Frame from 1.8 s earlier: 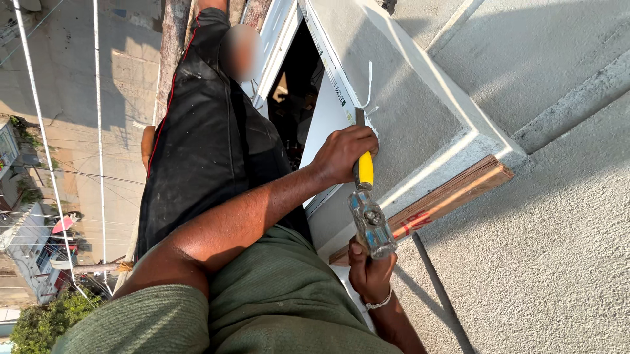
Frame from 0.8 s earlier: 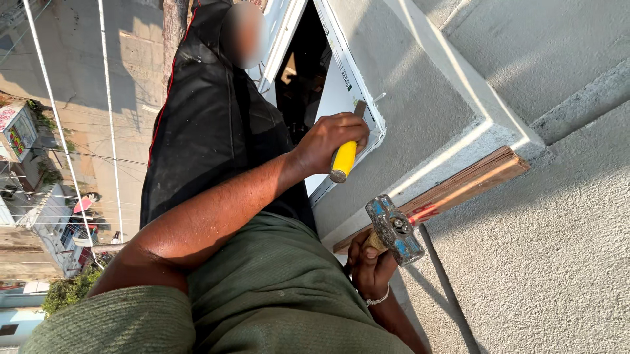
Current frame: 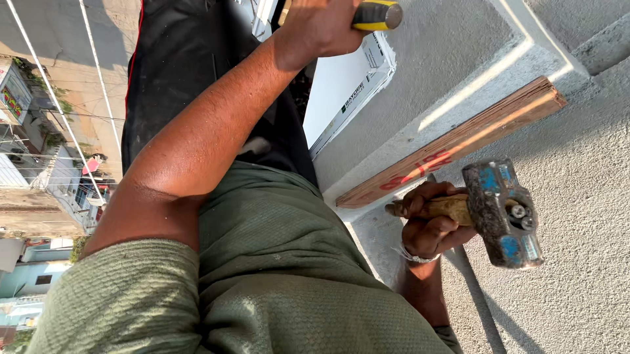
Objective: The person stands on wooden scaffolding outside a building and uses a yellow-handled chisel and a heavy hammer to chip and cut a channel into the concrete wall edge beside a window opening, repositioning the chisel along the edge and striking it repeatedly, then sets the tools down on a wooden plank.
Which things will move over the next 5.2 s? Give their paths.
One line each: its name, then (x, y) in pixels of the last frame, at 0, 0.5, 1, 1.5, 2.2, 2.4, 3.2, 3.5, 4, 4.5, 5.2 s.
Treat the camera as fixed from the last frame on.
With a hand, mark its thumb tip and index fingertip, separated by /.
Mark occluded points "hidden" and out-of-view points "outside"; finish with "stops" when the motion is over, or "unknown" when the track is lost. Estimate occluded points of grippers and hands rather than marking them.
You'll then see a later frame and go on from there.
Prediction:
yellow-handled chisel: (362, 15) (373, 2) (335, 21) (345, 25) (337, 24) (339, 33) outside (325, 5) (360, 9) (361, 19) outside
heavy wooden-handled hammer: (465, 209) (484, 153) (475, 156) (471, 159) (470, 156) (466, 155) (472, 152) (474, 147) (473, 145) stops
left hand: (369, 29)/(375, 9) (390, 7)/(379, 9) (359, 18)/(358, 24) outside/(376, 2) outside/(362, 2) outside/(361, 4) outside (350, 20)/(342, 8) (388, 38)/(381, 28) (393, 42)/(379, 36) (358, 6)/outside
right hand: (446, 224)/(460, 183) (483, 170)/(459, 145) (471, 174)/(452, 148) (467, 176)/(449, 150) (465, 174)/(448, 147) (463, 174)/(448, 148) (471, 171)/(453, 145) (474, 167)/(456, 141) (474, 164)/(458, 141) (473, 160)/(469, 123) (476, 156)/(461, 133)

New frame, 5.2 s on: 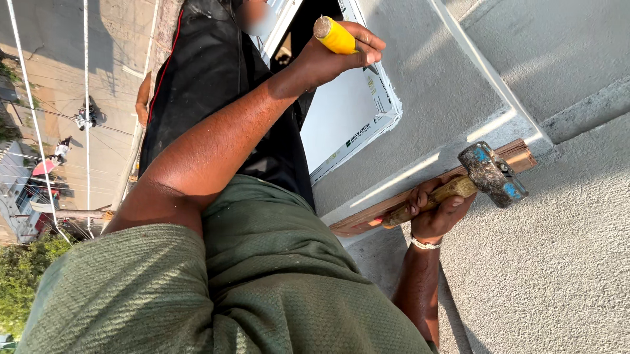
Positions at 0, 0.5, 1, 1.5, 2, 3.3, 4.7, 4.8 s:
yellow-handled chisel: (348, 44) (420, 53) (431, 64) (410, 112) (400, 120) (399, 117) (373, 126) (374, 123)
heavy wooden-handled hammer: (461, 187) (461, 185) (462, 193) (451, 181) (452, 234) (447, 242) (355, 230) (360, 195)
left hand: (376, 65)/(380, 50) (442, 76)/(424, 58) (448, 95)/(431, 69) (414, 124)/(416, 101) (395, 127)/(404, 112) (397, 129)/(411, 111) (378, 123)/(382, 116) (378, 125)/(381, 115)
right hand: (465, 201)/(451, 180) (462, 198)/(455, 172) (464, 211)/(455, 183) (442, 201)/(439, 188) (432, 233)/(434, 211) (436, 256)/(441, 223) (344, 213)/(337, 207) (343, 206)/(341, 203)

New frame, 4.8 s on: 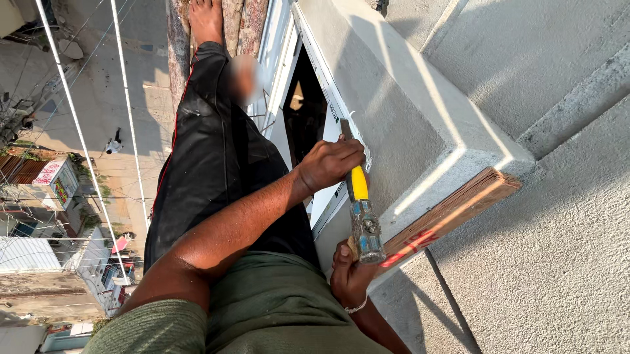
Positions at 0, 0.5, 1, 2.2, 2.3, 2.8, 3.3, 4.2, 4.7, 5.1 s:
yellow-handled chisel: (355, 167) (350, 168) (344, 171) (346, 164) (346, 165) (345, 158) (342, 156) (335, 140) (307, 126) (310, 114)
heavy wooden-handled hammer: (360, 241) (355, 280) (352, 259) (337, 248) (343, 257) (334, 255) (331, 240) (338, 248) (348, 249) (360, 250)
left hand: (361, 168)/(359, 159) (354, 165)/(356, 156) (356, 181)/(351, 167) (357, 164)/(354, 152) (357, 163)/(354, 151) (356, 157)/(353, 146) (354, 157)/(350, 146) (341, 142)/(343, 129) (334, 141)/(321, 128) (334, 125)/(330, 121)
right hand: (344, 256)/(343, 253) (334, 241)/(334, 240) (340, 271)/(336, 273) (322, 248)/(319, 253) (325, 245)/(322, 248) (315, 240)/(313, 237) (317, 239)/(315, 233) (324, 243)/(314, 232) (337, 259)/(332, 238) (346, 263)/(341, 239)

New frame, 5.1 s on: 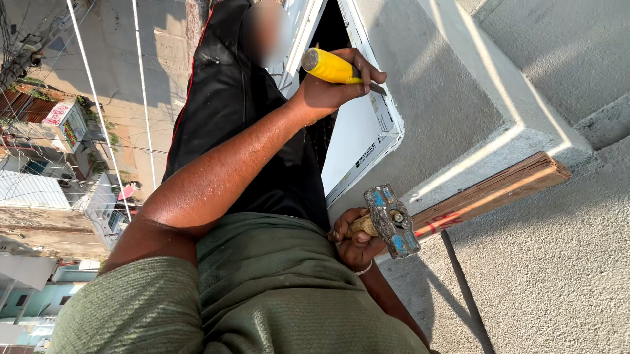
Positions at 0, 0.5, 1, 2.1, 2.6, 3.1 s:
yellow-handled chisel: (345, 73) (333, 47) (343, 57) (354, 49) (352, 39) (342, 34)
heavy wooden-handled hammer: (377, 223) (552, 199) (563, 169) hidden (293, 5) (514, 65)
left hand: (368, 88)/(365, 82) (360, 51)/(371, 37) (358, 45)/(362, 53) (374, 36)/(366, 47) (371, 28)/(366, 40) outside/(323, 15)
right hand: (362, 235)/(358, 210) (522, 218)/(523, 172) (539, 195)/(534, 144) unknown

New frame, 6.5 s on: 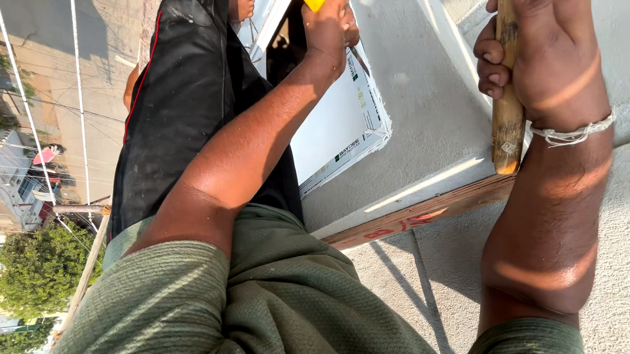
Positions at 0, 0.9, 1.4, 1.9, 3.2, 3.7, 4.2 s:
yellow-handled chisel: (330, 18) (324, 19) (340, 16) hidden (361, 18) (352, 16) (335, 15)
heavy wooden-handled hammer: (508, 49) hidden hidden (526, 10) hidden hidden outside
left hand: outside/(334, 15) (357, 6)/(349, 25) (363, 7)/(353, 23) unknown

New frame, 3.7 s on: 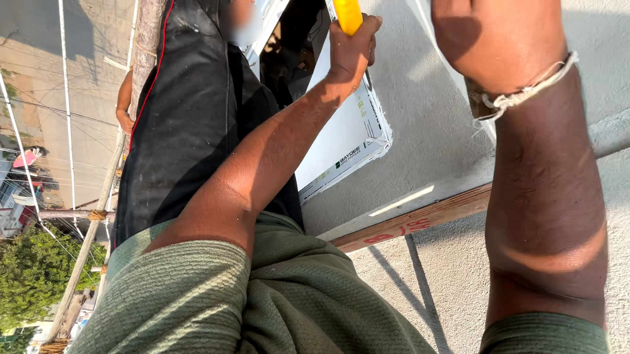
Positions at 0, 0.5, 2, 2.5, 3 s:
yellow-handled chisel: (352, 29) (336, 28) (334, 21) (344, 19) (328, 20)
left hand: (375, 19)/(366, 37) (364, 19)/(359, 31) (361, 8)/(350, 27) (369, 10)/(356, 26) (355, 8)/(349, 23)

